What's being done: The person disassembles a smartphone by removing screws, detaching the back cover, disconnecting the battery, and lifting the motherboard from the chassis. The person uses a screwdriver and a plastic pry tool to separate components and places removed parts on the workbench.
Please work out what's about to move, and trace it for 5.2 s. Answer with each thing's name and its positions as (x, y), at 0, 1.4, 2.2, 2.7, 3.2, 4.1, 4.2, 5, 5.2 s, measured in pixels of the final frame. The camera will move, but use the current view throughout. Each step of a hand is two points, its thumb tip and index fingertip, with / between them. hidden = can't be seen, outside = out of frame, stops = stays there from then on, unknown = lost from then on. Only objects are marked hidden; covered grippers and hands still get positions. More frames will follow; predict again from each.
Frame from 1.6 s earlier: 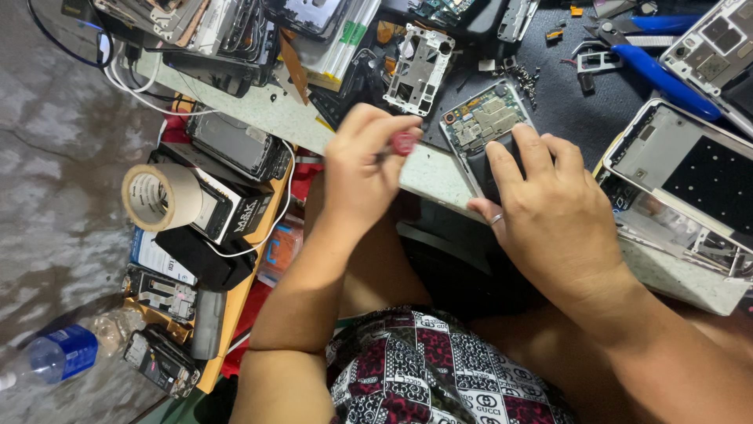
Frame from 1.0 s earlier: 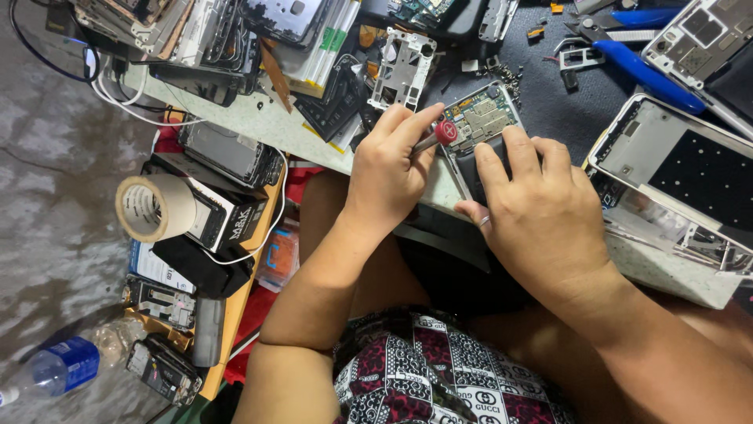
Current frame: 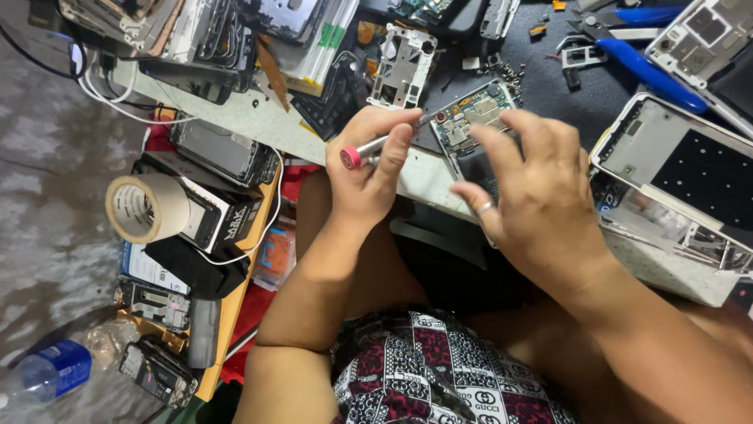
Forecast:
red-capped precision screwdriver: (386, 139) (437, 185) (467, 90) hidden hidden (429, 117) (422, 112) (403, 160) (399, 147)
opened smartphone with motherboard and battery: (482, 139) (487, 140) (493, 114) (484, 135) (484, 131) (487, 137) stops
left hand: (406, 127)/(412, 113) (448, 180)/(450, 165) (468, 125)/(476, 107) unknown
right hand: (459, 190)/(479, 127) (468, 173)/(476, 116) (468, 172)/(485, 128) (461, 174)/(484, 130) (461, 172)/(481, 130) (471, 194)/(484, 141) (480, 210)/(486, 154) (480, 207)/(471, 148) (483, 207)/(473, 148)

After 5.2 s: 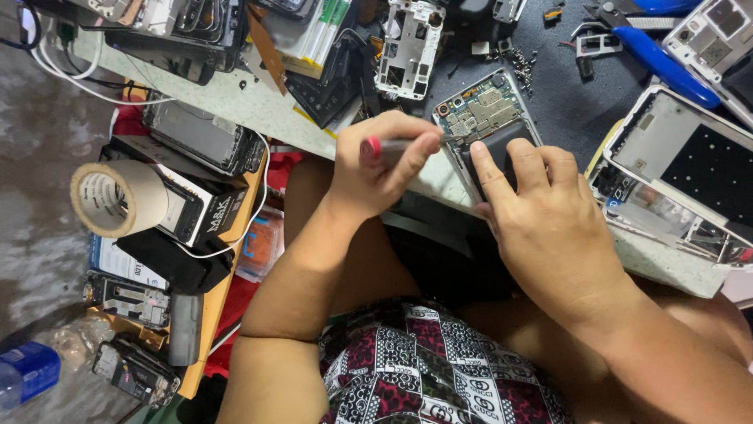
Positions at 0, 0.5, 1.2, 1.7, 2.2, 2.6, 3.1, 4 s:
red-capped precision screwdriver: (400, 145) (408, 103) (417, 100) (419, 104) (397, 107) (364, 147) (363, 162) hidden
opened smartphone with motherboard and battery: (494, 137) (494, 138) (498, 139) (499, 140) (497, 142) (497, 139) (491, 110) (537, 169)
left hand: (433, 137)/(432, 133) (428, 99)/(436, 105) (431, 88)/(435, 105) (433, 99)/(436, 107) (410, 99)/(421, 89) (362, 147)/(386, 135) (389, 174)/(397, 181) (418, 71)/(411, 55)
right hand: (487, 209)/(478, 147) (491, 208)/(479, 147) (493, 210)/(482, 147) (498, 209)/(483, 150) (484, 212)/(484, 148) (477, 200)/(483, 145) (464, 169)/(436, 125) (428, 144)/(412, 114)

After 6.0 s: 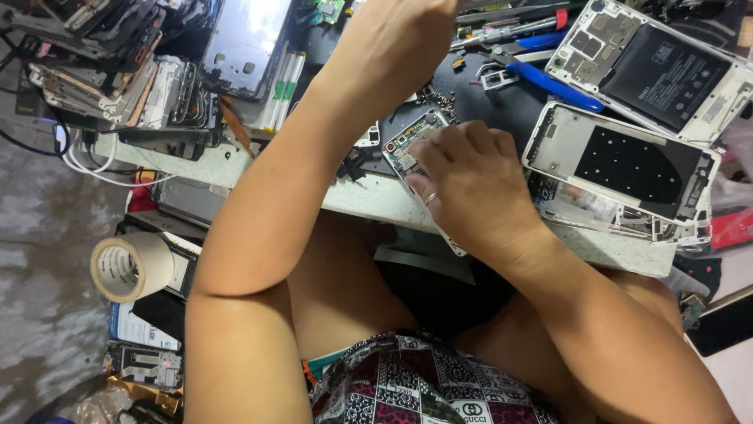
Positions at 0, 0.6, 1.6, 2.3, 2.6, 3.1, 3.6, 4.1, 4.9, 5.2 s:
opened smartphone with motherboard and battery: (426, 151) (434, 196) (435, 171) (435, 167) (433, 168) (439, 180) (439, 180) (431, 170) (425, 172) (425, 174)
metal craft knife with knurled handle: hidden (341, 127) (369, 232) (367, 230) (366, 233) (366, 235) (360, 230) (341, 224) (355, 232) (352, 239)
right hand: (412, 183)/(414, 149) (415, 164)/(427, 160) (449, 222)/(430, 182) (445, 229)/(435, 182) (446, 229)/(434, 182) (480, 192)/(441, 149) (482, 203)/(476, 165) (440, 224)/(441, 187) (456, 214)/(408, 185) (439, 218)/(425, 184)

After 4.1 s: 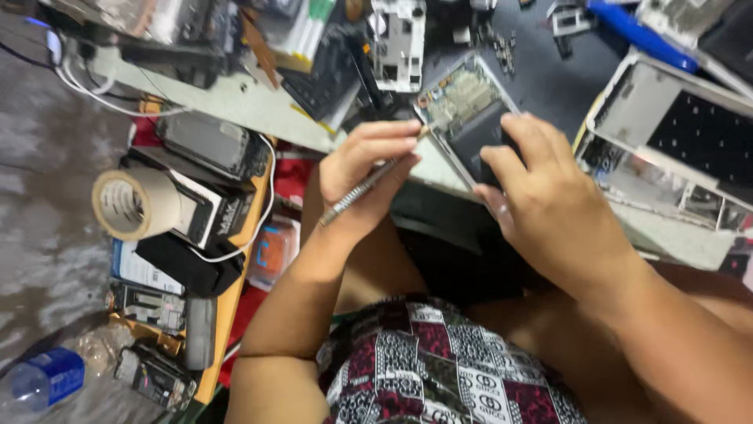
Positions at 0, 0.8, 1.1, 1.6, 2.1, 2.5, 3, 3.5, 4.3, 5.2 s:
opened smartphone with motherboard and battery: (478, 127) (469, 129) (468, 131) (461, 130) (462, 133) (466, 132) (468, 129) (472, 126) (469, 129) (474, 144)
metal craft knife with knurled handle: (372, 178) (385, 189) (381, 197) (383, 199) (400, 223) (386, 225) (389, 205) (397, 198) (386, 177) (406, 237)
left hand: (419, 156)/(410, 142) (420, 163)/(413, 155) (416, 175)/(410, 167) (424, 173)/(411, 168) (439, 190)/(434, 184) (427, 197)/(411, 192) (422, 178)/(415, 169) (426, 176)/(423, 165) (416, 170)/(417, 158) (436, 236)/(436, 221)
right hand: (479, 190)/(486, 148) (498, 180)/(448, 142) (477, 184)/(467, 143) (470, 187)/(449, 134) (477, 181)/(433, 144) (492, 185)/(429, 153) (491, 183)/(440, 141) (491, 180)/(456, 133) (478, 188)/(472, 126) (493, 221)/(502, 177)

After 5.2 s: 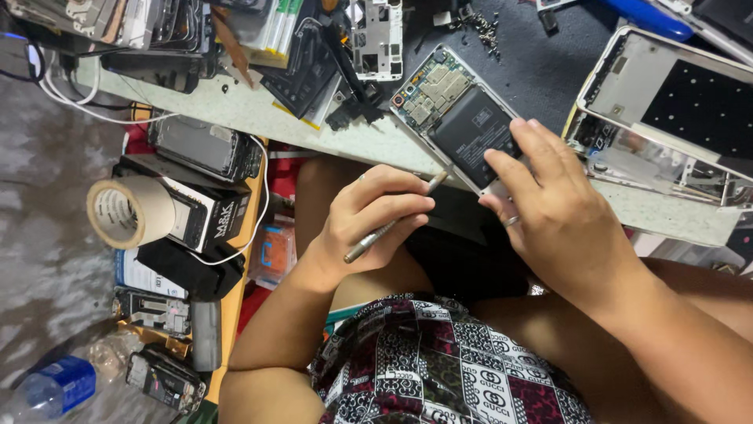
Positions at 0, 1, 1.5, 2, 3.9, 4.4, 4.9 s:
opened smartphone with motherboard and battery: (464, 120) (452, 118) (452, 119) (446, 118) (443, 106) (440, 112) (437, 119)
metal craft knife with knurled handle: (394, 219) (430, 193) (406, 228) (434, 188) outside stops
left hand: (427, 218)/(425, 202) (426, 211)/(436, 201) (430, 211)/(435, 200) (438, 211)/(441, 202) unknown
right hand: (487, 200)/(494, 153) (475, 188)/(481, 133) (473, 180)/(479, 129) (476, 172)/(466, 125) (489, 168)/(461, 118) (482, 169)/(457, 122) (467, 173)/(454, 128)

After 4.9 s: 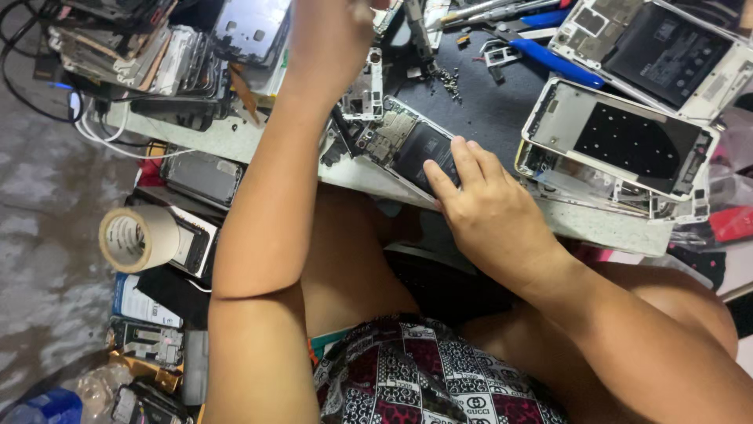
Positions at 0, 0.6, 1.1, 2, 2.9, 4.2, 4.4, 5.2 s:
thin flat metal pry tool: hidden (338, 180) (374, 225) (405, 240) (384, 243) (392, 244) (394, 235) (389, 244)
left hand: (361, 6)/(377, 0) (392, 175)/(381, 166) (407, 200)/(397, 202) (421, 212)/(415, 211) (404, 216)/(403, 214) (406, 206)/(412, 191) (408, 200)/(414, 186) (416, 228)/(408, 215)

